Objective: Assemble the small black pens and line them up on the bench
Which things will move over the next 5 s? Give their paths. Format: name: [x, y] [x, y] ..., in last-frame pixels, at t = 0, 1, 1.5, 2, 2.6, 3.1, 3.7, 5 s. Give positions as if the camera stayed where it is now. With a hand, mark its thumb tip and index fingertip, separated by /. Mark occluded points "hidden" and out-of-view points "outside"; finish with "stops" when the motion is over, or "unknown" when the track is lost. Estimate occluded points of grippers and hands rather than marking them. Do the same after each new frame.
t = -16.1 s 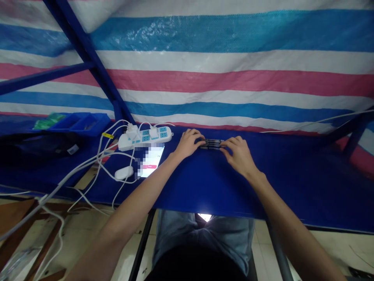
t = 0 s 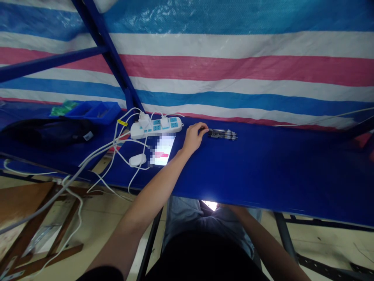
left hand: [207, 129]/[208, 129] [208, 129]/[208, 129] [207, 129]/[208, 129] [208, 129]/[209, 130] [210, 129]/[211, 130] [214, 132]/[212, 137] [212, 130]/[209, 137] [212, 132]/[211, 134]

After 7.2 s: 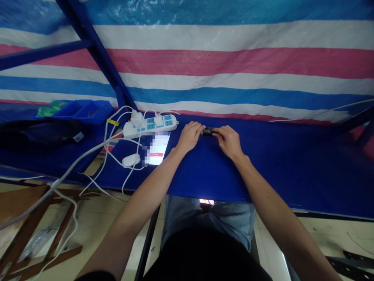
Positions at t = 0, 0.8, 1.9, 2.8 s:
left hand: [205, 126]/[202, 134] [208, 132]/[207, 133] [210, 135]/[209, 135] [206, 127]/[205, 127]
right hand: [214, 133]/[211, 132] [214, 134]/[212, 135] [214, 135]/[213, 140] [235, 116]/[221, 126]

